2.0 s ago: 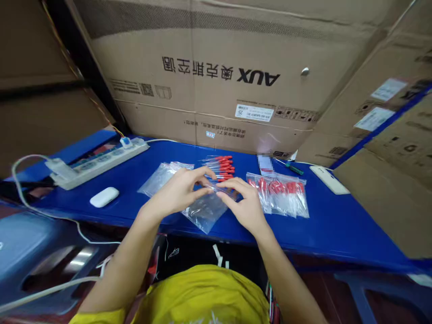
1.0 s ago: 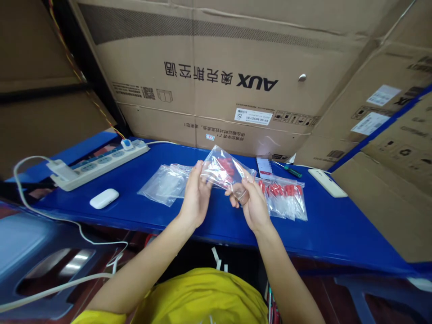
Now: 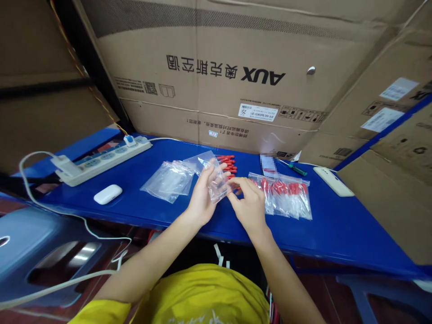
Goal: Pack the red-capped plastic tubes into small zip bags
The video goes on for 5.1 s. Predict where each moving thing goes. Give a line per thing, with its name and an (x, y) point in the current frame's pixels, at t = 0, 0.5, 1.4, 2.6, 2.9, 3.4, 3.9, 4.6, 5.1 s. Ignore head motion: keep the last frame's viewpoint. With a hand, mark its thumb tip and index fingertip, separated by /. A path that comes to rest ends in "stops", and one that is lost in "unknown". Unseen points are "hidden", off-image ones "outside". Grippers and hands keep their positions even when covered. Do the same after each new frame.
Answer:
clear zip bag: (208, 175) (209, 177) (236, 167) (201, 172) (188, 168) (184, 167) (175, 165) (205, 176) (188, 168)
red-capped plastic tube: hidden hidden hidden (233, 187) (230, 187) (232, 185) (233, 179) (210, 185) (194, 173)
left hand: (214, 165)/(217, 160) (210, 161)/(211, 161) (225, 186)/(229, 180) (203, 161)/(206, 163) (187, 155)/(192, 156) (184, 156)/(190, 156) (175, 154)/(179, 155) (210, 170)/(208, 160) (192, 160)/(192, 152)
right hand: (230, 187)/(225, 185) (231, 188)/(222, 186) (240, 184)/(239, 175) (232, 186)/(231, 179) (243, 191)/(240, 191) (241, 189)/(239, 189) (243, 185)/(241, 184) (219, 193)/(213, 196) (240, 187)/(235, 179)

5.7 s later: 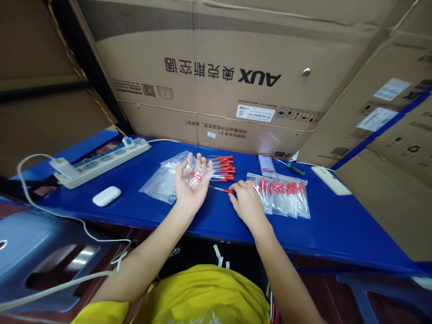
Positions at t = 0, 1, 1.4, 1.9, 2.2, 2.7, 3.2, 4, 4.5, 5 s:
clear zip bag: (186, 170) (195, 175) (205, 178) (192, 171) (187, 171) (190, 172) (191, 173) (184, 173) (200, 174) (207, 174)
red-capped plastic tube: (223, 190) (218, 184) (211, 184) hidden hidden hidden hidden hidden hidden hidden
red-capped plastic tube: hidden hidden hidden (223, 177) (223, 177) (223, 177) (224, 180) (226, 180) (207, 187) hidden
left hand: (189, 160)/(189, 155) (195, 166)/(196, 161) (208, 173)/(209, 166) (197, 164)/(194, 156) (193, 161)/(191, 157) (194, 164)/(193, 160) (194, 165)/(193, 160) (182, 164)/(183, 163) (201, 167)/(202, 156) (214, 171)/(215, 158)
right hand: (231, 192)/(229, 191) (227, 188)/(223, 189) (225, 191)/(220, 186) (235, 187)/(230, 174) (233, 192)/(228, 176) (231, 190)/(227, 180) (235, 189)/(229, 180) (237, 186)/(236, 186) (213, 198)/(208, 193) (219, 191)/(217, 194)

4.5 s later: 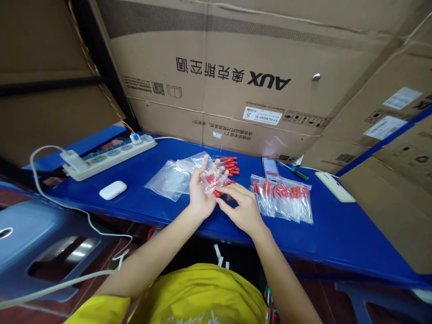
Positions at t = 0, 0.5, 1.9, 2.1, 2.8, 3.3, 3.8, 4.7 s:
clear zip bag: (206, 173) (213, 174) (193, 174) (191, 173) (208, 175) (196, 174) (193, 173) (210, 174)
red-capped plastic tube: hidden hidden (239, 170) (242, 179) (216, 181) hidden hidden hidden
red-capped plastic tube: (218, 201) (218, 201) (218, 201) (218, 201) (218, 201) (216, 201) (233, 183) (214, 182)
left hand: (208, 166)/(208, 155) (220, 171)/(221, 158) (197, 166)/(197, 161) (191, 165)/(193, 164) (212, 167)/(217, 157) (197, 166)/(197, 161) (191, 165)/(192, 161) (214, 169)/(221, 160)
right hand: (218, 198)/(214, 192) (224, 190)/(222, 193) (250, 181)/(246, 177) (255, 184)/(248, 183) (228, 187)/(227, 188) (220, 201)/(221, 198) (242, 186)/(240, 185) (226, 189)/(223, 189)

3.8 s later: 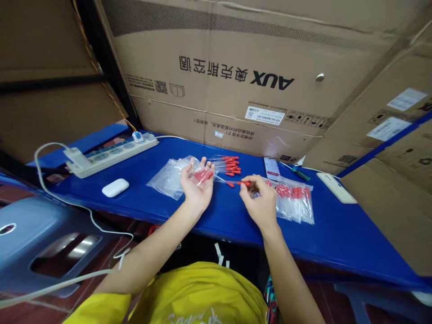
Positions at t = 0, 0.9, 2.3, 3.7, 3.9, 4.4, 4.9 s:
clear zip bag: (194, 172) (212, 173) (197, 172) (211, 173) (218, 171) (229, 172) (238, 206)
red-capped plastic tube: (236, 183) (217, 181) hidden hidden hidden hidden hidden
red-capped plastic tube: (225, 182) hidden (235, 184) hidden hidden hidden hidden
left hand: (193, 164)/(194, 160) (216, 169)/(222, 160) (196, 165)/(199, 160) (212, 166)/(211, 156) (222, 170)/(217, 156) (230, 171)/(222, 157) (242, 184)/(243, 180)
right hand: (243, 186)/(242, 185) (228, 188)/(225, 188) (246, 188)/(245, 186) (235, 186)/(233, 185) (242, 176)/(235, 180) (249, 175)/(248, 178) (248, 190)/(248, 195)

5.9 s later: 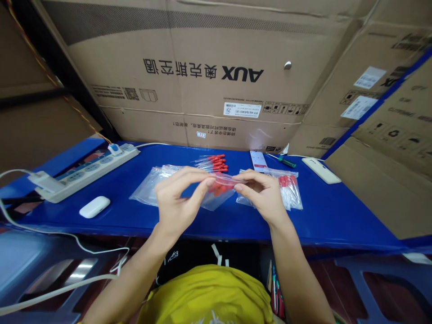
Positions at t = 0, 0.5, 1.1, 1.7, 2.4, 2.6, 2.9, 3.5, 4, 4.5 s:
clear zip bag: (217, 191) (216, 193) (215, 194) (222, 201) (220, 203) (221, 202) (219, 206) (218, 203) (218, 205) (221, 209)
left hand: (211, 181)/(215, 185) (206, 171)/(205, 179) (210, 169)/(208, 179) (223, 179)/(222, 185) (222, 183)/(221, 188) (224, 182)/(222, 188) (227, 186)/(224, 192) (225, 180)/(222, 184) (229, 187)/(224, 188) (230, 187)/(227, 189)
right hand: (231, 187)/(231, 181) (233, 182)/(237, 185) (230, 176)/(232, 181) (227, 184)/(229, 188) (224, 188)/(225, 190) (224, 187)/(226, 191) (223, 186)/(227, 190) (225, 182)/(227, 187) stops

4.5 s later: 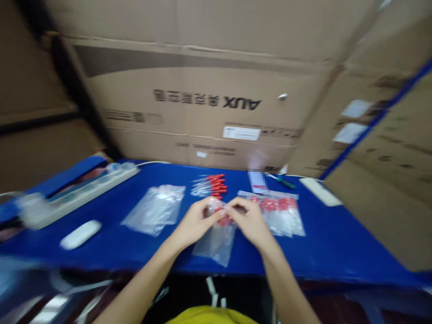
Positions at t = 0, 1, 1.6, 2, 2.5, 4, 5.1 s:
clear zip bag: (216, 236) (216, 219) (208, 218) (216, 220) (219, 226) (216, 229) (218, 225)
left hand: (225, 212)/(222, 213) (214, 196)/(215, 205) (201, 191)/(202, 198) (218, 217)/(214, 208) (218, 214)/(217, 218) (211, 210)/(210, 218) (209, 207)/(208, 213)
right hand: (221, 205)/(222, 213) (222, 203)/(221, 213) (225, 208)/(228, 213) (227, 212)/(233, 219) (222, 215)/(223, 217) (218, 216)/(218, 216) (227, 210)/(228, 217)

